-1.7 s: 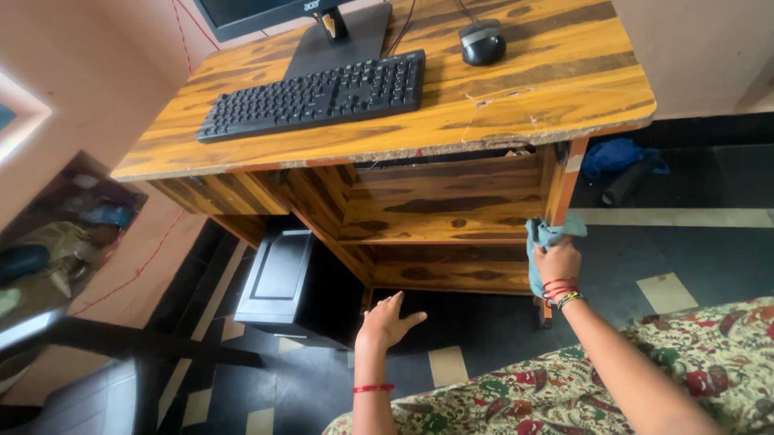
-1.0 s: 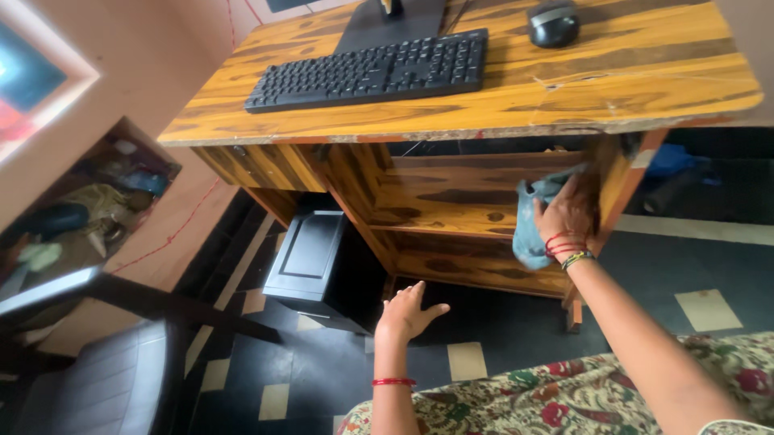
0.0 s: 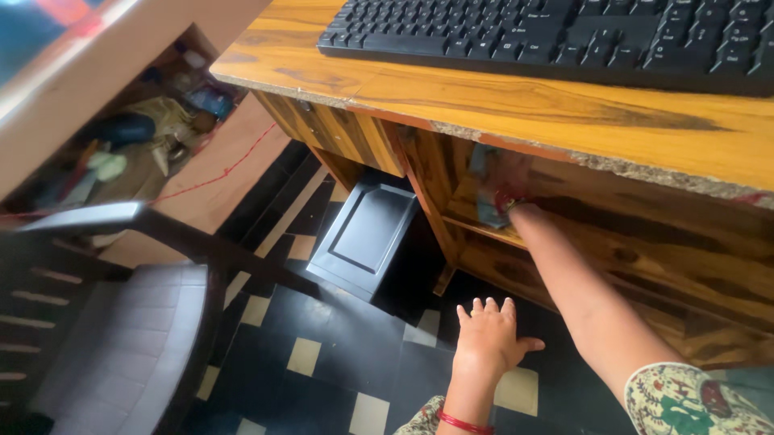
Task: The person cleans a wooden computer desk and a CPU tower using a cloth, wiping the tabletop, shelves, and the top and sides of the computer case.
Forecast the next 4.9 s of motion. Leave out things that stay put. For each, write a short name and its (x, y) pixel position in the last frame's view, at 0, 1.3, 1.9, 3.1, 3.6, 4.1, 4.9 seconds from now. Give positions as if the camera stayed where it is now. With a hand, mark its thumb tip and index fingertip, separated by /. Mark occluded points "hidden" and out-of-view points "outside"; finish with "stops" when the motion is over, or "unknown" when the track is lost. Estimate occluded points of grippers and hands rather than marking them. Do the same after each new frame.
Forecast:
light blue cloth: (487, 187) (715, 275) (599, 162) (645, 264) (622, 332) outside (538, 111)
left hand: (544, 344)/(503, 294) (524, 362)/(493, 311) (490, 353)/(458, 307) (510, 351)/(491, 301) (477, 386)/(452, 334) (462, 385)/(436, 334) (465, 384)/(434, 332)
right hand: (470, 173)/(490, 141) (679, 281)/(725, 261) (571, 177)/(595, 168) (640, 257)/(655, 240) (641, 309)/(633, 288) outside (460, 156)/(482, 112)

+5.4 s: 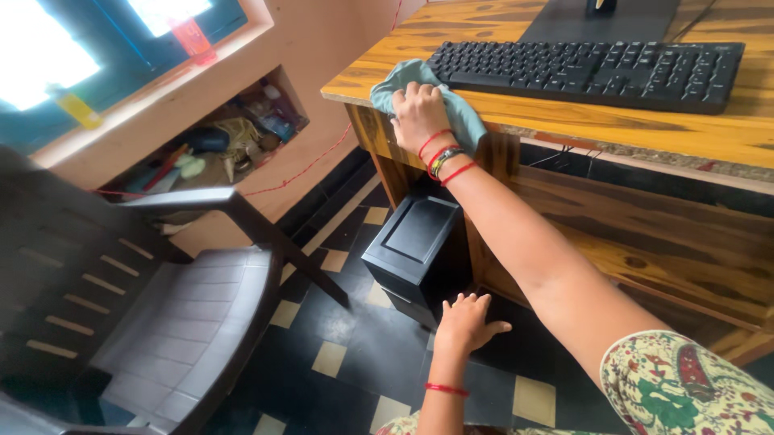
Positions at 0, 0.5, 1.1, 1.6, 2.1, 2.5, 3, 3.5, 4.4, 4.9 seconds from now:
light blue cloth: (423, 97) (669, 126) outside (492, 122) outside outside (746, 348) outside outside outside
left hand: (509, 329)/(486, 297) (514, 331)/(490, 298) (501, 335)/(475, 299) (524, 327)/(501, 295) (517, 332)/(496, 298) (515, 336)/(492, 301) (538, 337)/(515, 300) (627, 346)/(614, 279) (542, 330)/(517, 274) (545, 329)/(518, 276)
right hand: (393, 119)/(405, 100) (620, 161)/(676, 126) (736, 166)/outside (478, 128)/(480, 109) outside outside (726, 323)/(734, 329) outside (754, 272)/outside (773, 208)/outside

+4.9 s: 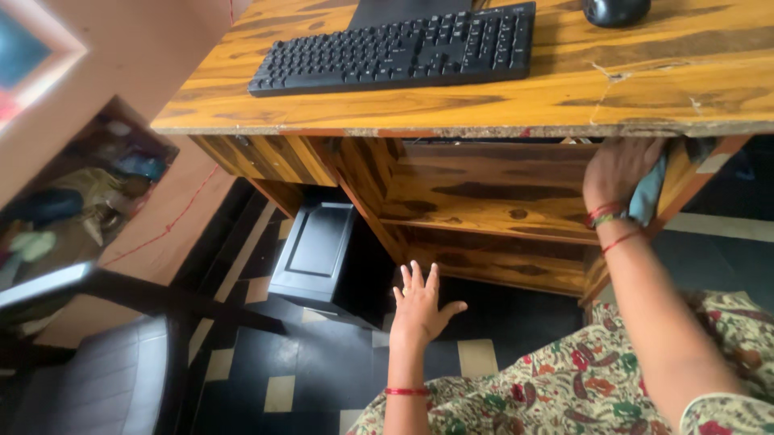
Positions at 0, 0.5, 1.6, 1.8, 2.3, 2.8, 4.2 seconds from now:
light blue cloth: (647, 193) (627, 200) (456, 256) (468, 320) (334, 260) (336, 196) (319, 268)
left hand: (465, 306)/(430, 261) (462, 309)/(426, 267) (414, 316)/(378, 282) (398, 318)/(361, 288) (374, 320)/(332, 301) (369, 324)/(331, 305) (375, 320)/(338, 294)
right hand: (618, 140)/(629, 120) (587, 164)/(604, 150) (429, 253)/(408, 250) (467, 312)/(453, 302) (335, 259)/(324, 241) (322, 218)/(316, 192) (337, 289)/(326, 271)

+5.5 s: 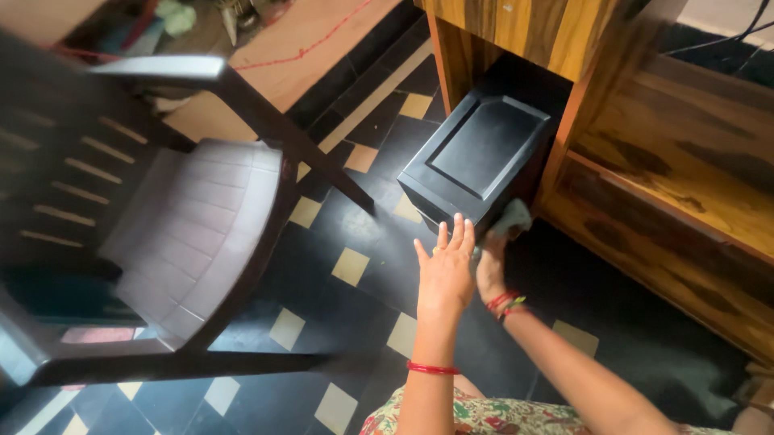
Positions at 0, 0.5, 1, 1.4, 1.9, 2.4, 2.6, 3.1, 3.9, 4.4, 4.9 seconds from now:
light blue cloth: (510, 220) (510, 226) (541, 169) (501, 237) (489, 204) (454, 206) (426, 199) (451, 248) (455, 248) (449, 284) (533, 308)
left hand: (457, 263)/(466, 217) (454, 263)/(464, 219) (452, 265)/(466, 214) (462, 262)/(469, 216) (428, 208)/(425, 193) (312, 234)/(313, 229) (318, 239)/(310, 231) (291, 251)/(284, 243) (290, 254)/(282, 248) (284, 263)/(276, 254) (261, 273)/(262, 263)
right hand: (493, 232)/(500, 217) (506, 227)/(490, 223) (519, 185)/(531, 171) (494, 239)/(487, 238) (509, 191)/(507, 160) (419, 226)/(408, 209) (403, 218)/(398, 206) (435, 247)/(428, 230) (431, 248)/(434, 245) (440, 325)/(430, 328) (490, 318)/(491, 313)

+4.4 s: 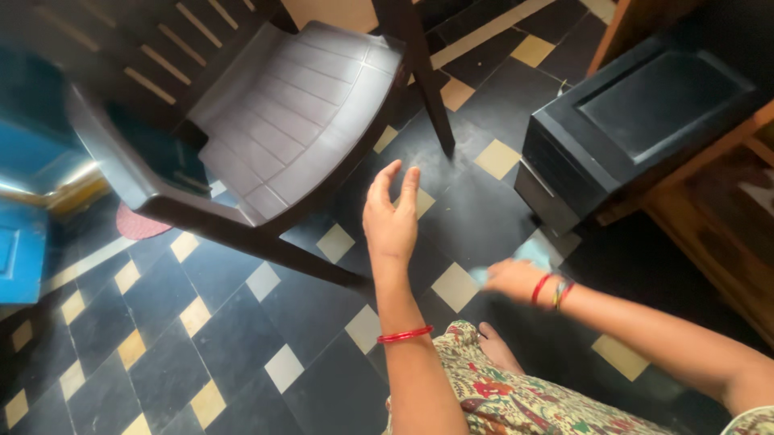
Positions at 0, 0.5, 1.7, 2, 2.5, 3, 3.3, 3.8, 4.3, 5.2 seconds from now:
light blue cloth: (526, 255) (616, 304) (721, 133) (607, 140) (631, 116) (682, 86) (610, 164) outside outside hidden
left hand: (415, 170)/(398, 163) (401, 171)/(394, 164) (465, 170)/(449, 160) (471, 165)/(454, 157) (489, 160)/(468, 153) (516, 159)/(491, 147) (536, 166)/(511, 154) (641, 211)/(604, 190) outside (482, 244)/(465, 240)
right hand: (503, 292)/(490, 292) (564, 301)/(566, 296) (764, 163)/(751, 126) (608, 171)/(576, 157) (607, 130)/(579, 110) (640, 114)/(622, 89) (624, 204)/(592, 177) outside outside outside

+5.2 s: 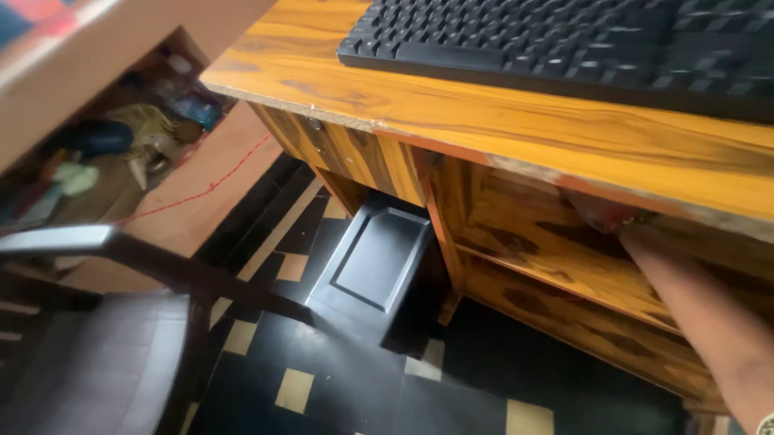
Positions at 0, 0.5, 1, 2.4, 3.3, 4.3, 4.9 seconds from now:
light blue cloth: hidden hidden (689, 284) (663, 290) (763, 282) outside outside
right hand: (580, 189)/(592, 163) (567, 184)/(576, 166) (566, 224)/(574, 209) (640, 312)/(655, 289) (747, 337)/(755, 286) outside outside

